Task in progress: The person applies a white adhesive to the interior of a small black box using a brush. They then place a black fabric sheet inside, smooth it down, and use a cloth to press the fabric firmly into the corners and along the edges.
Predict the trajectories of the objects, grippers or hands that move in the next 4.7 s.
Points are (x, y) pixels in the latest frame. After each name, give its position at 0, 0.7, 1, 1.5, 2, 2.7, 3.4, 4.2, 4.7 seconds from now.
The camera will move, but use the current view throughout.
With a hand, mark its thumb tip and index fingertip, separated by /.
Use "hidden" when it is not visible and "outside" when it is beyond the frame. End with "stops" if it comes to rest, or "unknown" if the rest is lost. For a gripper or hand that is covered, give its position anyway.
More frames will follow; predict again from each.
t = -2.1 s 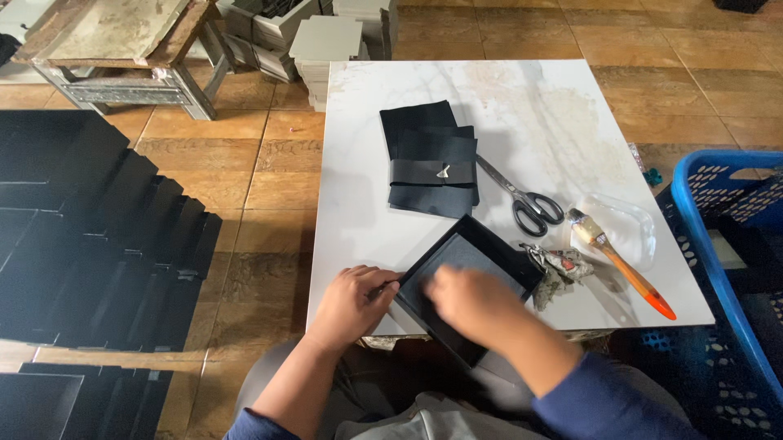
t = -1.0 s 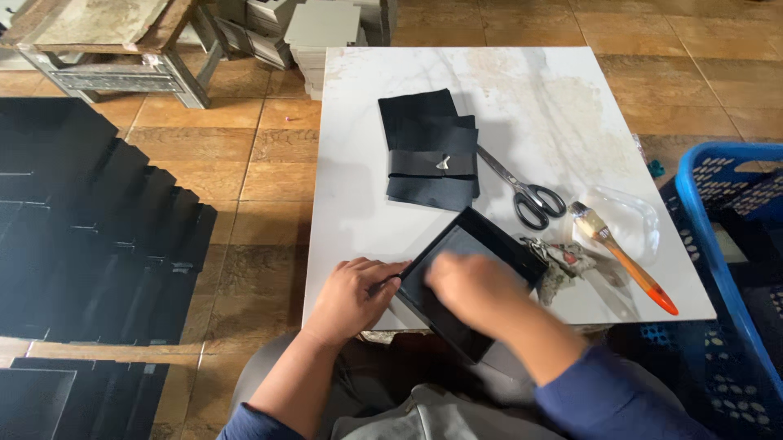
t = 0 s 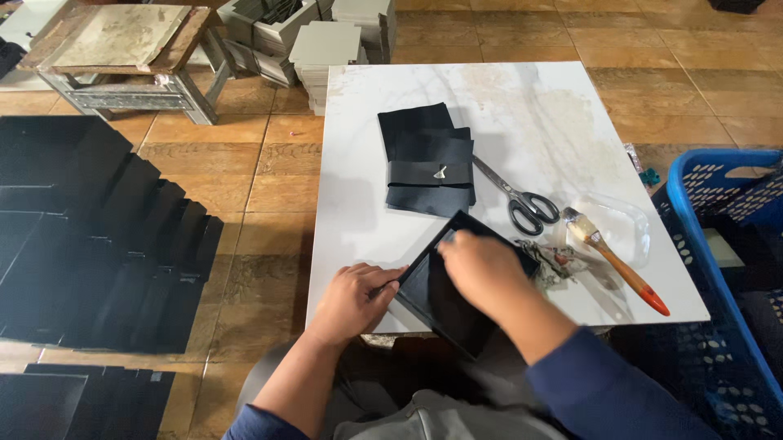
shallow black box: (466, 284) (461, 281) (459, 287) (457, 282) (458, 284) (459, 285) (458, 283) (457, 297) (457, 291)
small flat gray scraper card: (449, 236) hidden hidden hidden (451, 239) (437, 256) (434, 286) (426, 251) (456, 253)
left hand: (398, 285)/(404, 273) (397, 296)/(400, 290) (407, 304)/(411, 265) (409, 299)/(416, 261) (407, 301)/(414, 261) (409, 301)/(414, 261) (408, 301)/(413, 262) (416, 327)/(414, 274) (415, 323)/(413, 271)
right hand: (443, 257)/(458, 266) (444, 262)/(456, 266) (429, 289)/(443, 293) (430, 295)/(438, 302) (445, 251)/(461, 266) (442, 249)/(457, 267) (430, 296)/(453, 306) (434, 257)/(446, 264) (468, 261)/(466, 258)

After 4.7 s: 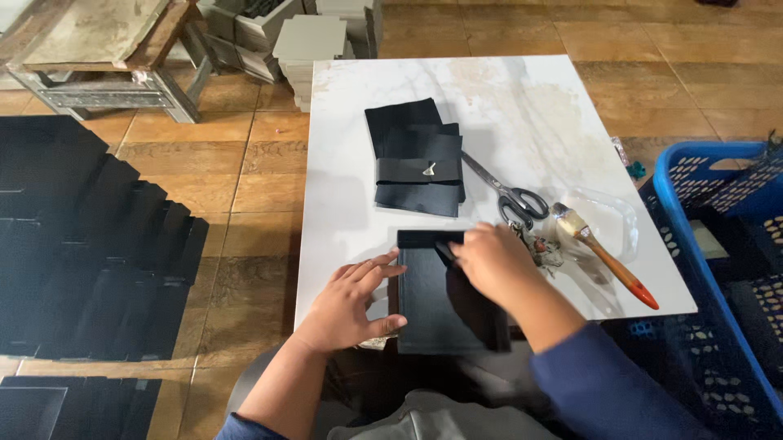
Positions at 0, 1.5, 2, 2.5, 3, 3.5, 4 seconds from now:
shallow black box: (449, 292) (445, 278) (430, 292) (431, 289) stops
small flat gray scraper card: (448, 252) (480, 313) (444, 322) (446, 265) (438, 253) (433, 252) (413, 259)
left hand: (407, 326)/(405, 272) (402, 305)/(405, 267) (390, 290)/(378, 244) (390, 292)/(379, 242) (389, 290)/(380, 242) (385, 282)/(376, 236) (383, 285)/(376, 235)
right hand: (460, 260)/(457, 257) (497, 296)/(498, 315) (464, 313)/(457, 309) (456, 272)/(461, 278) (448, 254)/(447, 254) (441, 257)/(446, 256) (427, 267)/(436, 269)

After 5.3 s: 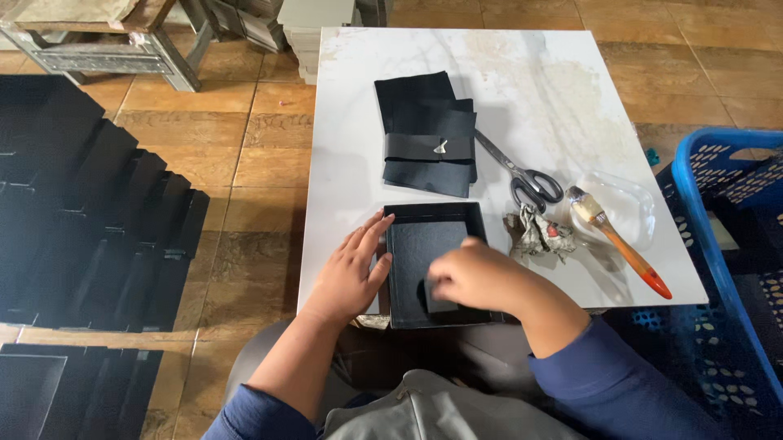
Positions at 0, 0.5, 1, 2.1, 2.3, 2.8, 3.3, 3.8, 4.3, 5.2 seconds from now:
shallow black box: (438, 265) (440, 265) (443, 266) (450, 266) (449, 267) (454, 265) (453, 273) (450, 271) (457, 270) (463, 266)
small flat gray scraper card: (438, 296) (466, 254) (464, 293) (456, 233) hidden hidden hidden (434, 226) hidden hidden
left hand: (389, 257)/(393, 215) (389, 260)/(393, 217) (390, 259)/(395, 220) (392, 273)/(391, 257) (393, 274)/(392, 260) (393, 276)/(393, 263) (387, 275)/(398, 250) (391, 279)/(400, 257) (392, 279)/(401, 256) (413, 318)/(416, 286)
right hand: (439, 290)/(434, 291) (467, 252)/(473, 251) (464, 290)/(471, 286) (460, 232)/(454, 222) (435, 238)/(429, 230) (422, 257)/(421, 248) (416, 275)/(411, 272) (442, 234)/(454, 242) (431, 253)/(441, 262) (479, 303)/(475, 315)

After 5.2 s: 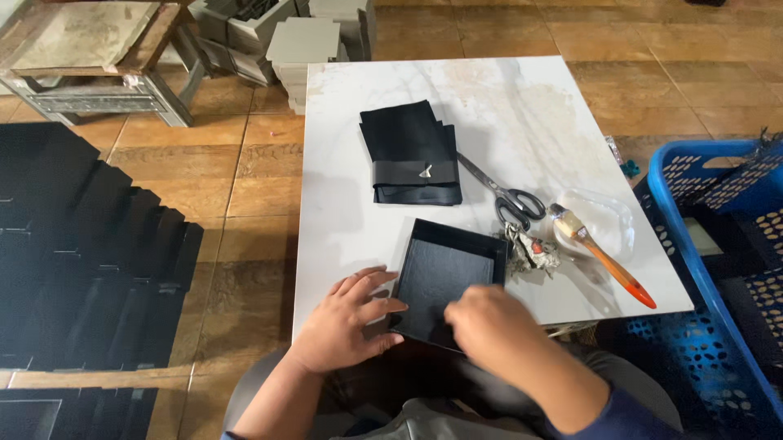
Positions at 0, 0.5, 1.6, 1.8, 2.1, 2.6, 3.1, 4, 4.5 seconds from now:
shallow black box: (449, 286) (452, 279) (434, 304) stops
small flat gray scraper card: hidden (465, 316) (437, 264) (429, 297) (448, 288) (483, 272) (505, 273) hidden hidden
left hand: (403, 340)/(405, 308) (401, 331)/(406, 303) (388, 318)/(387, 267) (389, 320)/(388, 265) (389, 319)/(387, 265) (390, 318)/(388, 265) (388, 321)/(387, 269) (388, 315)/(379, 266) (384, 309)/(388, 259)
right hand: (468, 321)/(465, 333) (497, 325)/(503, 342) (456, 273)/(459, 278) (451, 301)/(462, 314) (457, 280)/(465, 293) (498, 275)/(494, 275) (516, 267)/(514, 262) (402, 266)/(410, 270) (398, 331)/(413, 335)

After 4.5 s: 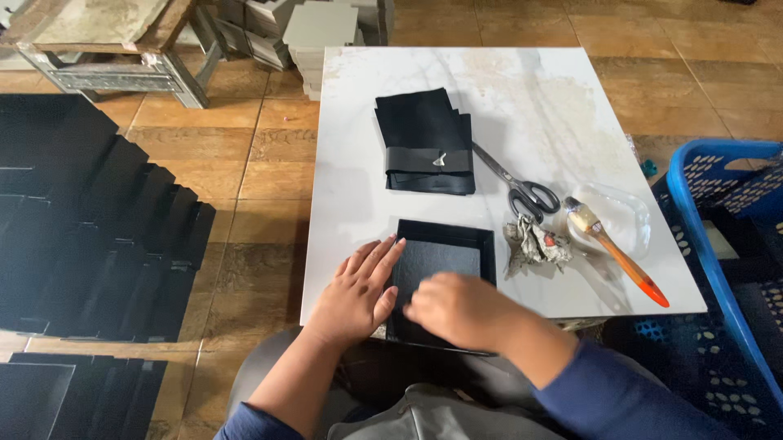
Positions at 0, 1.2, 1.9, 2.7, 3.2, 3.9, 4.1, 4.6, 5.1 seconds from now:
shallow black box: (443, 286) (444, 285) (429, 267) stops
small flat gray scraper card: hidden (466, 330) (482, 237) stops
crumpled stained cloth: (536, 244) (536, 244) (536, 244) (404, 229) (404, 284) (458, 215) (460, 215) (417, 233) (409, 302)
left hand: (395, 292)/(401, 243) (397, 293)/(403, 244) (384, 287)/(380, 239) (388, 275)/(372, 229) (386, 273)/(375, 227) (385, 275)/(375, 226) (385, 275)/(375, 225) (382, 270)/(372, 225) (380, 271)/(375, 226)
right hand: (410, 314)/(424, 319) (454, 324)/(457, 327) (496, 247)/(484, 240) (407, 259)/(403, 265) (418, 317)/(406, 325) (423, 231)/(435, 227) (424, 230)/(435, 228) (419, 252)/(417, 248) (435, 297)/(439, 318)

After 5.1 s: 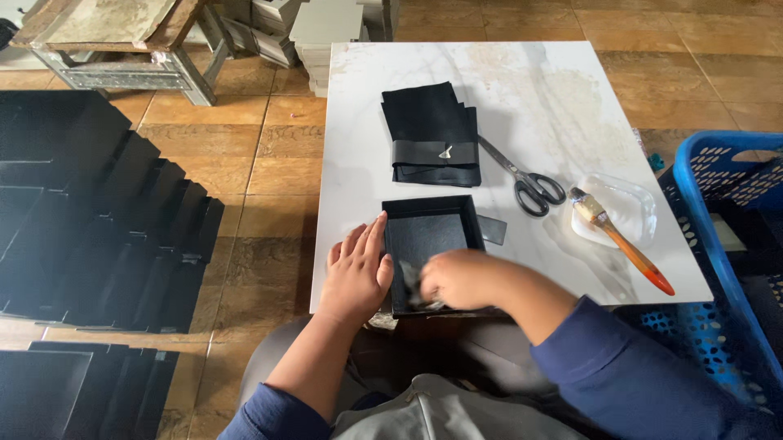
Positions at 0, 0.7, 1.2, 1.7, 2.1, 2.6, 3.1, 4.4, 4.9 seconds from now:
shallow black box: (437, 254) (439, 259) (440, 261) (443, 225) (445, 225) (434, 220) stops
small flat gray scraper card: (491, 230) (491, 230) hidden hidden hidden hidden (490, 221) (393, 261) (388, 259)
crumpled stained cloth: (417, 285) (455, 301) (522, 205) stops
left hand: (387, 260)/(382, 216) (392, 263)/(387, 218) (389, 262)/(386, 246) (395, 274)/(383, 224) (395, 276)/(385, 225) (391, 277)/(373, 213) (383, 274)/(369, 215) stops
right hand: (441, 286)/(445, 306) (466, 279)/(463, 311) (502, 260)/(497, 268) (491, 251)/(490, 218) (490, 252)/(491, 221) (501, 236)/(499, 231) (481, 237)/(482, 219) (412, 261)/(416, 266) (404, 258)/(403, 265)

